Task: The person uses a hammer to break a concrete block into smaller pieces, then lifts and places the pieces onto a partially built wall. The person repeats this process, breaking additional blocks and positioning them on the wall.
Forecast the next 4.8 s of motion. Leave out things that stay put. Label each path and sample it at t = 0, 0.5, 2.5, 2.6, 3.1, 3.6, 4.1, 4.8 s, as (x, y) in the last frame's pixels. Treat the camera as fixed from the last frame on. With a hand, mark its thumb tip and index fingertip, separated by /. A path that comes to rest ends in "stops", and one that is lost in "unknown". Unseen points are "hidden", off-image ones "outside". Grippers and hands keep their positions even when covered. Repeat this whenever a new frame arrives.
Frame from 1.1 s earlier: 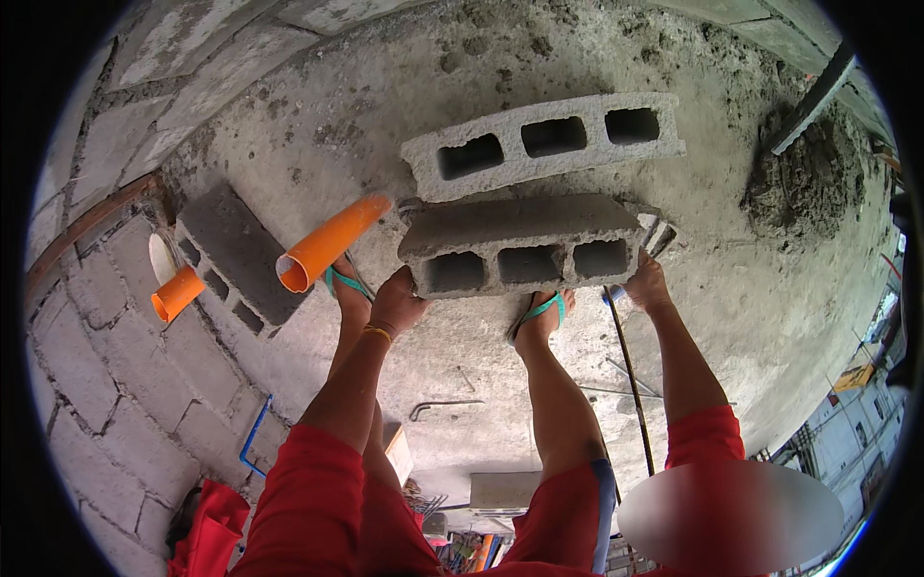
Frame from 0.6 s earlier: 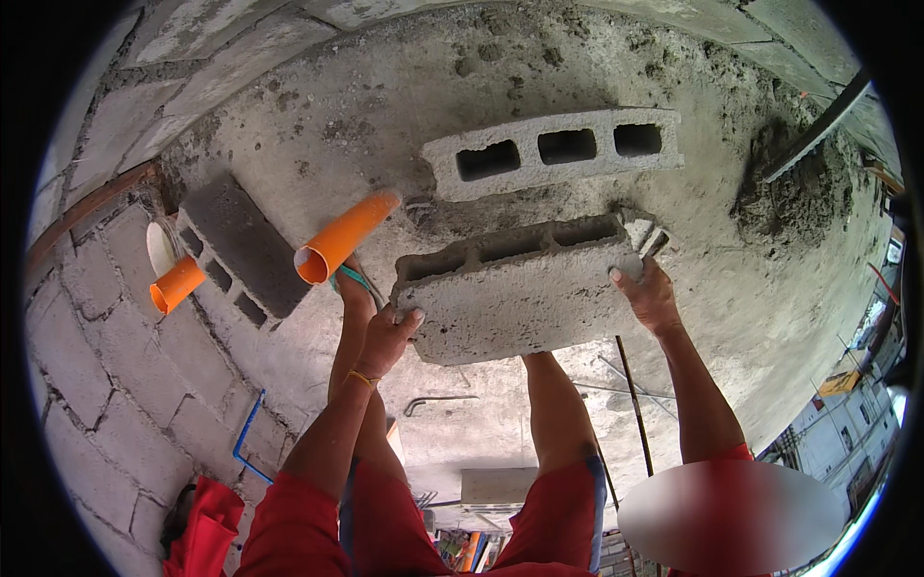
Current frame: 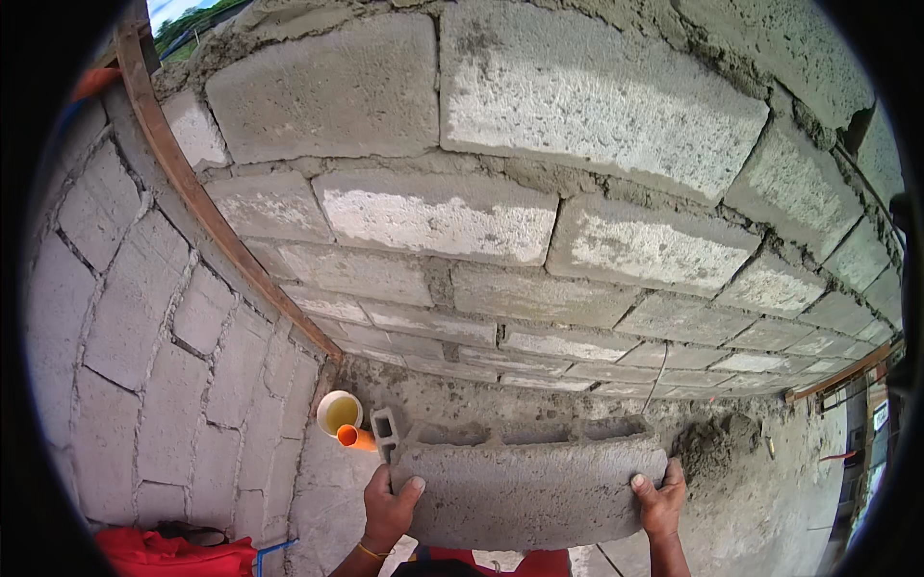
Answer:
gray hollow concrete block: (525, 488) (573, 491) outside outside outside hidden hidden hidden
left hand: (420, 478)/(409, 474) (141, 463)/(153, 332) outside outside unknown
right hand: (635, 475)/(647, 466) (846, 510)/(884, 396) unknown

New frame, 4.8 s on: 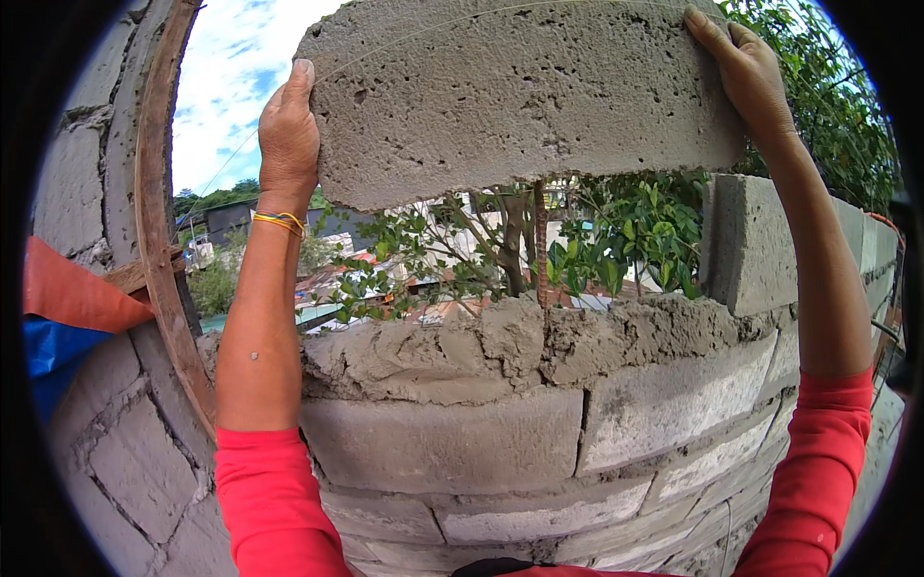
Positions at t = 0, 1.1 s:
gray hollow concrete block: (523, 94) (566, 204)
left hand: (299, 68)/(310, 65) (340, 169)/(343, 163)
right hand: (693, 14)/(698, 30) (683, 155)/(693, 168)

